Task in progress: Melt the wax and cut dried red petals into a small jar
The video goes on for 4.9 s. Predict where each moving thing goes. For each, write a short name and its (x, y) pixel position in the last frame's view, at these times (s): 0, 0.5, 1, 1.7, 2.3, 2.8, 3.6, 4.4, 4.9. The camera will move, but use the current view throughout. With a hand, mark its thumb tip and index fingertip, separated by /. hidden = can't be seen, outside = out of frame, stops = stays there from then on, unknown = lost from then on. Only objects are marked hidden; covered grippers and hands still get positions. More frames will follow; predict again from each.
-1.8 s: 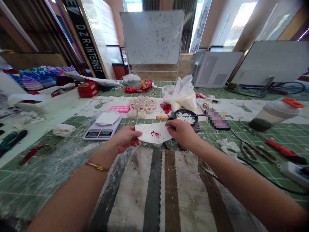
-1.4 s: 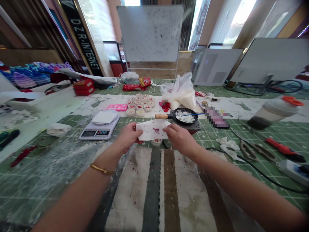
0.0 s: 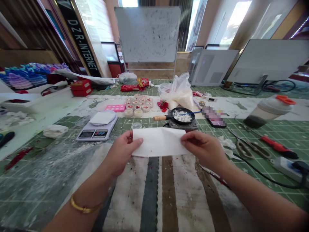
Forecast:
white paper sheet: (159, 142) (186, 172) stops
small jar of wax with red petals: (155, 142) (155, 142) (155, 139) (166, 143) (175, 153) (179, 158) stops
dark red thread snips: (213, 175) (213, 175) (217, 168) (221, 165) (205, 103) (197, 120) (197, 127) (196, 133) (196, 129)
left hand: (145, 139)/(143, 135) (153, 149)/(145, 134) (159, 142)/(150, 128) (172, 149)/(159, 127) (177, 165)/(171, 135) (179, 169)/(177, 139) stops
right hand: (184, 142)/(182, 141) (223, 158)/(225, 161) (220, 177)/(216, 174) (229, 177)/(223, 171) (233, 135)/(229, 136) (220, 143)/(215, 141) (210, 149)/(207, 145) (209, 154)/(205, 148) (209, 151)/(206, 146)

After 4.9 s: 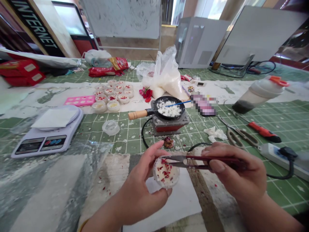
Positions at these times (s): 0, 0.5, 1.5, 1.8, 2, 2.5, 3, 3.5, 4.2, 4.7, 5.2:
dark red thread snips: (200, 162) (200, 167) (200, 168) (199, 160) (199, 161) (201, 163) (198, 162) (204, 168) (202, 169) (202, 161) (200, 162)
right hand: (207, 163)/(204, 158) (208, 164)/(203, 160) (206, 164)/(203, 161) (207, 158)/(201, 156) (205, 160)/(200, 156) (210, 161)/(204, 155) (205, 161)/(201, 156) (215, 163)/(208, 157) (208, 163)/(202, 160) stops

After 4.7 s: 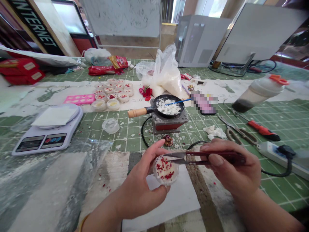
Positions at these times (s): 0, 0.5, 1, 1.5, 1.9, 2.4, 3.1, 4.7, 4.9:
small jar of wax with red petals: (166, 169) (165, 169) (165, 169) (164, 168) (155, 160) (90, 127) (132, 92) stops
dark red thread snips: (200, 158) (198, 159) (200, 158) (201, 159) (213, 150) (224, 153) hidden (248, 181) (237, 170)
left hand: (165, 184)/(164, 142) (165, 184)/(163, 143) (165, 184)/(163, 143) (164, 182)/(162, 142) (159, 175)/(149, 133) (114, 140)/(82, 82) (136, 90)/(134, 86) (113, 64)/(114, 65) (137, 86)/(138, 99)
right hand: (207, 157)/(203, 151) (207, 158)/(204, 153) (206, 157)/(204, 151) (208, 157)/(205, 149) (209, 137)/(205, 136) (211, 136)/(204, 135) unknown

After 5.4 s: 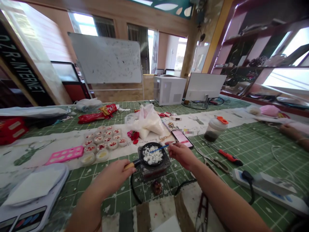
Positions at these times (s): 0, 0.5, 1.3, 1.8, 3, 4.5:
blue stirring stick: (160, 149) (160, 151) (161, 157) (159, 153) (162, 149) (163, 150)
right hand: (170, 143)/(166, 145) (170, 153)/(166, 152) (165, 152)/(163, 156) (166, 151)/(163, 154) (163, 149)/(159, 151) (168, 148)/(165, 149)

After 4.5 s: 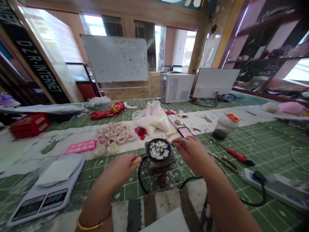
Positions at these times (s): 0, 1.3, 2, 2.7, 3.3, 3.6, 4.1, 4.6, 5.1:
blue stirring stick: (168, 145) (164, 152) (163, 150) (165, 152) (164, 147) (162, 149) (164, 150) (162, 145) (162, 150)
right hand: (173, 143)/(170, 144) (170, 149)/(167, 152) (171, 148)/(168, 150) (171, 148)/(169, 152) (172, 147)/(170, 149) (170, 149)/(167, 151) (170, 148)/(167, 150) stops

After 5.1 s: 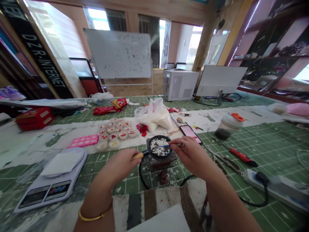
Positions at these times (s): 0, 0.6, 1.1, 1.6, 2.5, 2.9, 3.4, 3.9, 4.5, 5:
blue stirring stick: (164, 146) (167, 150) (172, 146) (168, 138) (166, 141) (164, 137) (160, 146) (163, 148) (170, 145) (171, 145)
right hand: (171, 146)/(167, 146) (173, 148)/(169, 150) (178, 142)/(176, 146) (175, 138)/(171, 138) (172, 140)/(169, 141) (171, 138)/(167, 137) (167, 143)/(163, 144) (173, 144)/(169, 146) (177, 141)/(173, 145) (179, 139)/(176, 142)

